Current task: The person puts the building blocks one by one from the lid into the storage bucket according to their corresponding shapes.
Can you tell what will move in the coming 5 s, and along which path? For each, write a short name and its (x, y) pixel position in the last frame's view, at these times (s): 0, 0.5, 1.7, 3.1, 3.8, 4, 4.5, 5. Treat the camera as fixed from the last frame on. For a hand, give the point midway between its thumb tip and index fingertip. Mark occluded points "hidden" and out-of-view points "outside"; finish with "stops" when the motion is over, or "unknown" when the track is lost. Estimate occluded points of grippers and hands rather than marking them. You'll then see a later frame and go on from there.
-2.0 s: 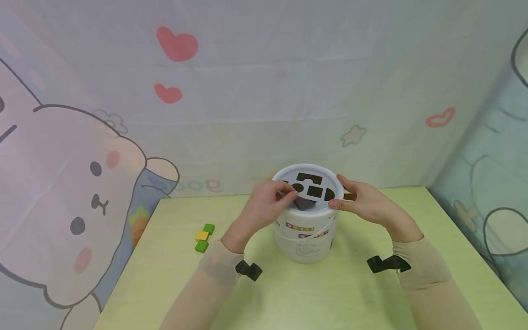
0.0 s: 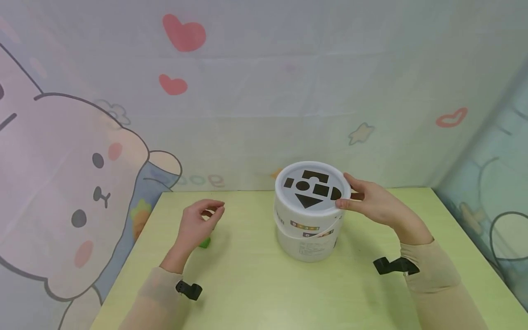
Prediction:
small green square block: (205, 243) (205, 243) (209, 247) (216, 240) (236, 214) (244, 206) (265, 190) (280, 175)
left hand: (226, 205) (203, 229) (209, 241) (217, 233) (236, 210) (243, 202) (261, 186) (275, 173)

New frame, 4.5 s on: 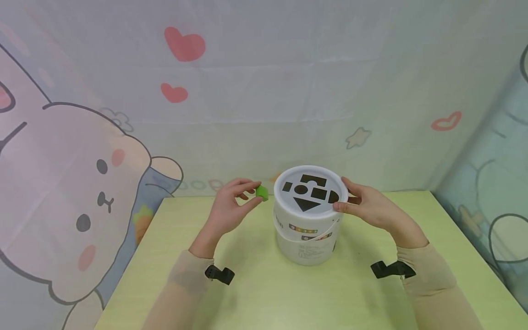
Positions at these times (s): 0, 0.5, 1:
small green square block: (262, 192) (277, 178) (285, 179)
left hand: (260, 190) (274, 177) (283, 178)

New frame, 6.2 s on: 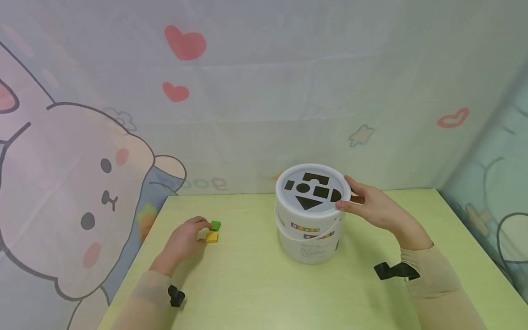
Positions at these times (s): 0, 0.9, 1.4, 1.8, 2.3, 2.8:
yellow semicircular block: (212, 237) (212, 238) (226, 227) (266, 198) (314, 187) (335, 191)
left hand: (210, 231) (214, 234) (229, 225) (264, 199) (308, 187) (329, 191)

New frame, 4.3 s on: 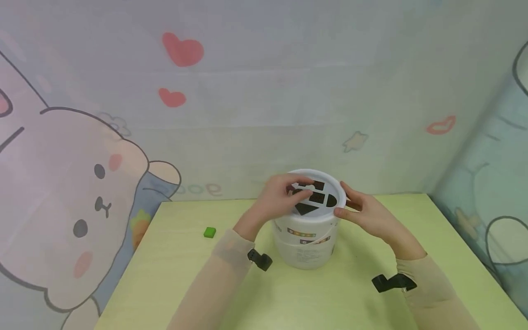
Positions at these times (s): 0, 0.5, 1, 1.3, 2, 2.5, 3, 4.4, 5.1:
small green square block: (210, 232) (210, 232) (210, 232) (210, 230) (207, 232) (204, 234) (204, 236) (244, 201) (280, 183)
left hand: (308, 187) (240, 202) (213, 222) (215, 224) (214, 228) (210, 230) (208, 230) (246, 202) (282, 187)

